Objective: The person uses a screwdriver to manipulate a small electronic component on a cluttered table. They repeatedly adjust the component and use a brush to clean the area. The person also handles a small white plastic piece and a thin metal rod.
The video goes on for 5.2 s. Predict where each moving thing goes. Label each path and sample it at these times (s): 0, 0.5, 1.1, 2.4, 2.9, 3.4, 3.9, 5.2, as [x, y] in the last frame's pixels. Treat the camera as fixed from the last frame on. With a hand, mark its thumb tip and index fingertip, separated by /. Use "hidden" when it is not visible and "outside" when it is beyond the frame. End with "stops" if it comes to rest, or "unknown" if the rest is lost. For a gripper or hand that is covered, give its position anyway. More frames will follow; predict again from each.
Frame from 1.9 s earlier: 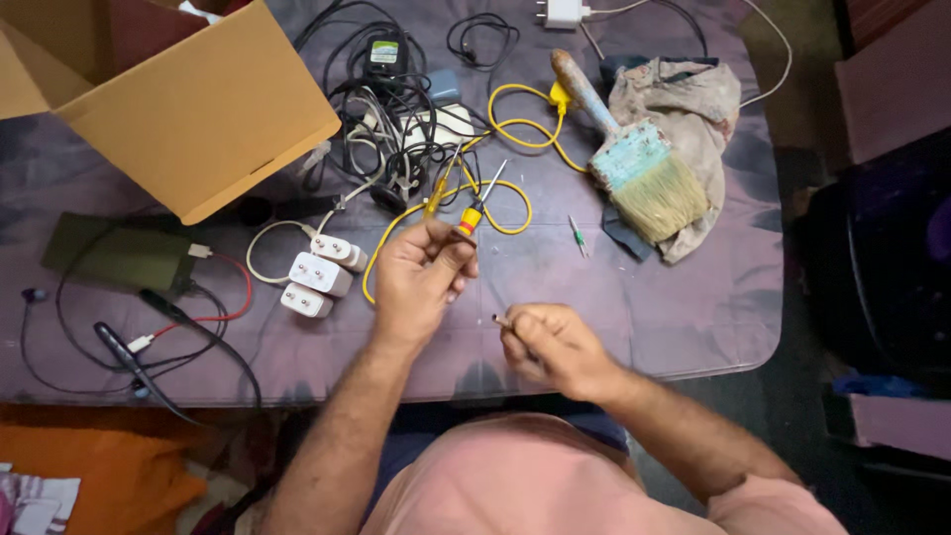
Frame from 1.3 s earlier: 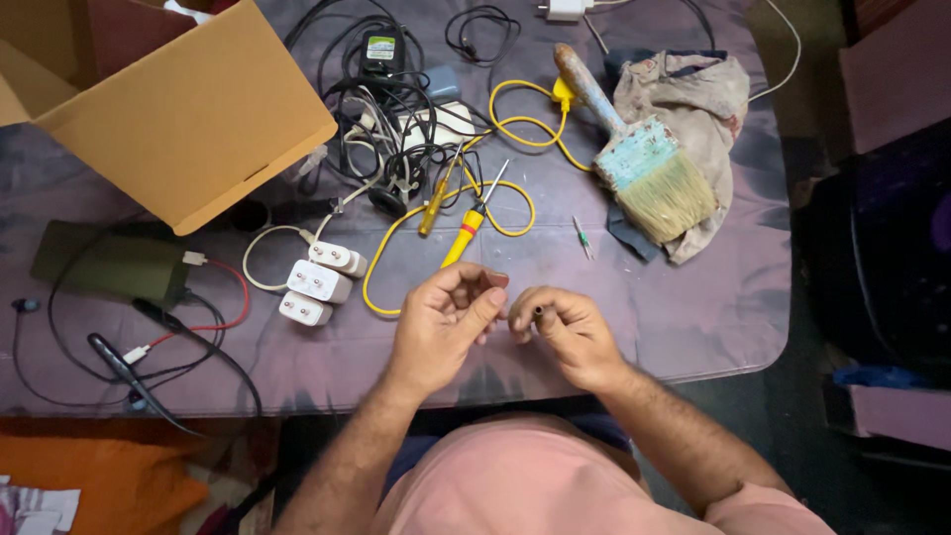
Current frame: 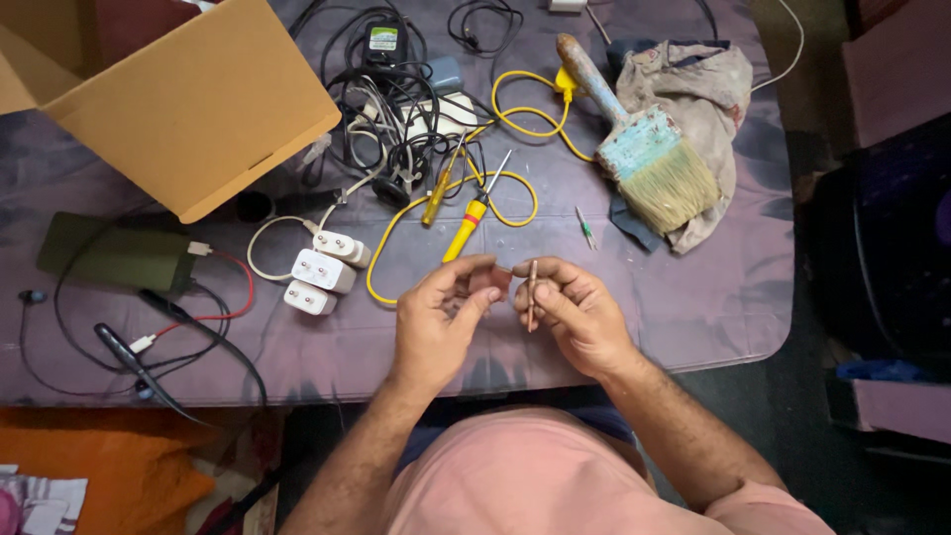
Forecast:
small reddish-brown sandpaper piece: [492, 281] [496, 287] [492, 283] [516, 310] [531, 320] [527, 317] [528, 323] [516, 324]
left hand: [492, 290]/[492, 259] [495, 295]/[491, 270] [490, 290]/[480, 280] [512, 311]/[510, 289] [518, 318]/[511, 297] [512, 317]/[508, 294] [517, 322]/[510, 305] [511, 315]/[513, 299]
right hand: [543, 288]/[521, 271] [546, 285]/[521, 272] [529, 295]/[520, 278] [539, 305]/[548, 293] [550, 301]/[553, 304] [547, 299]/[548, 302] [545, 305]/[547, 306] [531, 322]/[536, 303]

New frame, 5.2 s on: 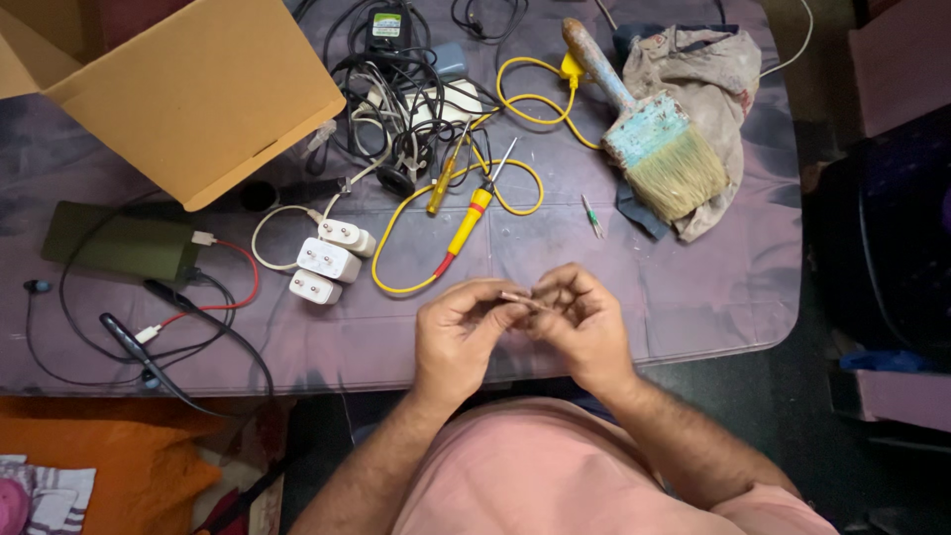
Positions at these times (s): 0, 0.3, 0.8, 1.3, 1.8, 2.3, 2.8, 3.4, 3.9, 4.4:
small reddish-brown sandpaper piece: [523, 318] [529, 304] [539, 283] [536, 278] [534, 285] [530, 283] [518, 273] [542, 281] [525, 294] [528, 291]
thin copper-colored metal rod: [526, 300] [522, 293] [511, 281] [485, 264] hidden hidden hidden hidden hidden hidden
left hand: [519, 308]/[520, 293] [511, 297]/[517, 287] [493, 282]/[502, 271] [489, 273]/[499, 265] [524, 290]/[526, 273] [523, 291]/[524, 282] [484, 263]/[490, 265] [530, 301]/[508, 264] [514, 292]/[514, 280] [518, 287]/[521, 283]
right hand: [539, 315]/[543, 296] [521, 316]/[541, 283] [532, 296]/[538, 271] [549, 285]/[546, 254] [537, 296]/[538, 271] [536, 289]/[542, 270] [544, 299]/[547, 287] [541, 292]/[541, 260] [545, 285]/[537, 276] [543, 293]/[537, 271]

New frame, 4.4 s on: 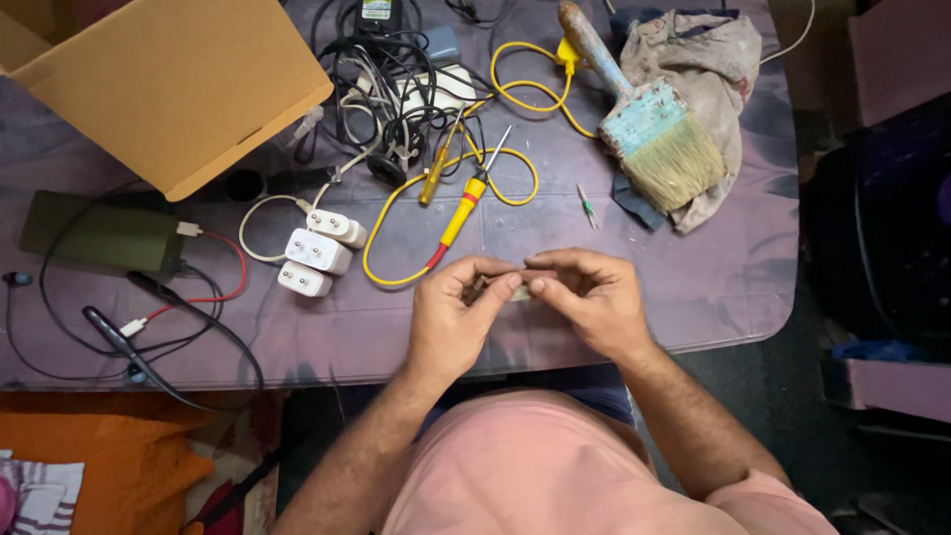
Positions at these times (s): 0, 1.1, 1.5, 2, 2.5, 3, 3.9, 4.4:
left hand: [513, 278]/[516, 274] [517, 290]/[521, 279] [519, 283]/[523, 275] [521, 287]/[522, 275] [528, 294]/[526, 281] [519, 288]/[502, 234] [507, 313]/[521, 235] [522, 298]/[516, 269]
right hand: [539, 284]/[532, 261] [539, 289]/[534, 273] [543, 289]/[539, 278] [542, 283]/[540, 268] [546, 283]/[545, 271] [544, 288]/[543, 273] [547, 299]/[544, 288] [549, 293]/[549, 278]

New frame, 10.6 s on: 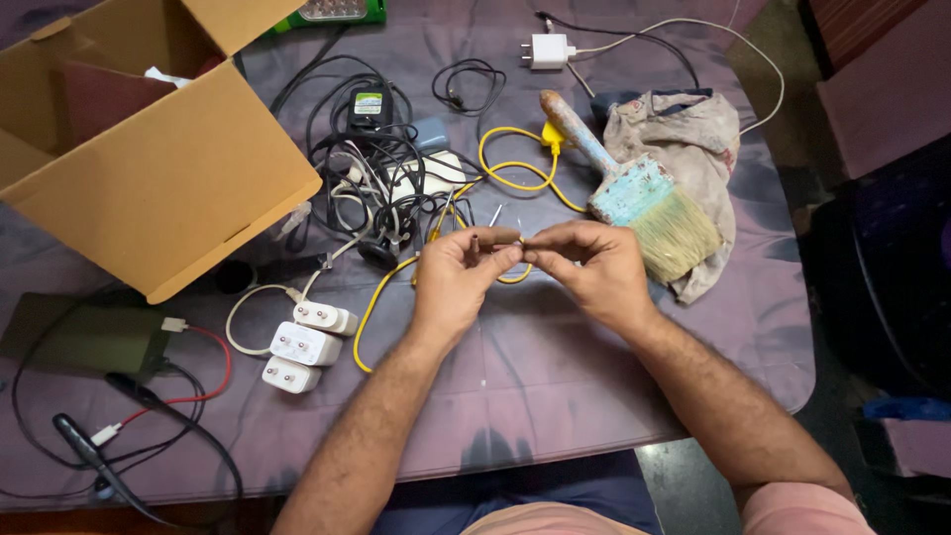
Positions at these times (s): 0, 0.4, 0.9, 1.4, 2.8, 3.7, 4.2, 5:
thin copper-colored metal rod: [474, 248] [475, 249] [477, 250] [481, 256] [505, 253] [505, 255] [509, 252] [515, 251]

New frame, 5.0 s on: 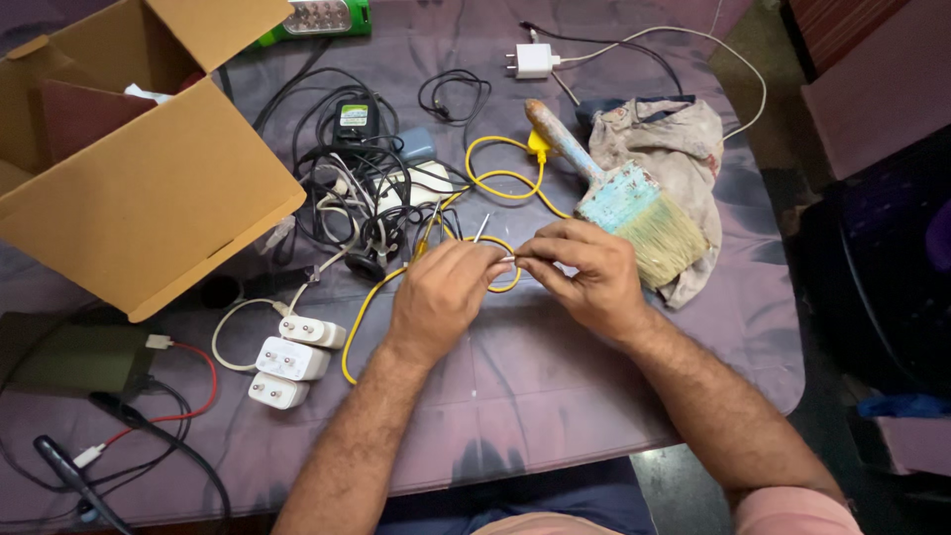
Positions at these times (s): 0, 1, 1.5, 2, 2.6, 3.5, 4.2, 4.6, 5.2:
thin copper-colored metal rod: [505, 260] [506, 264] [509, 265] [507, 266] hidden hidden [514, 274] [510, 291] [510, 291]
left hand: [506, 269]/[497, 256] [504, 272]/[496, 263] [508, 269]/[505, 264] [511, 275]/[505, 259] [496, 259]/[489, 246] [506, 263]/[504, 250] [517, 295]/[514, 285] [501, 252]/[499, 238] [502, 258]/[506, 250]
right hand: [526, 263]/[525, 249] [528, 268]/[529, 252] [526, 271]/[528, 257] [529, 267]/[529, 252] [533, 260]/[530, 238] [521, 273]/[521, 245] [534, 246]/[531, 235] [525, 264]/[522, 247] [527, 257]/[526, 248]

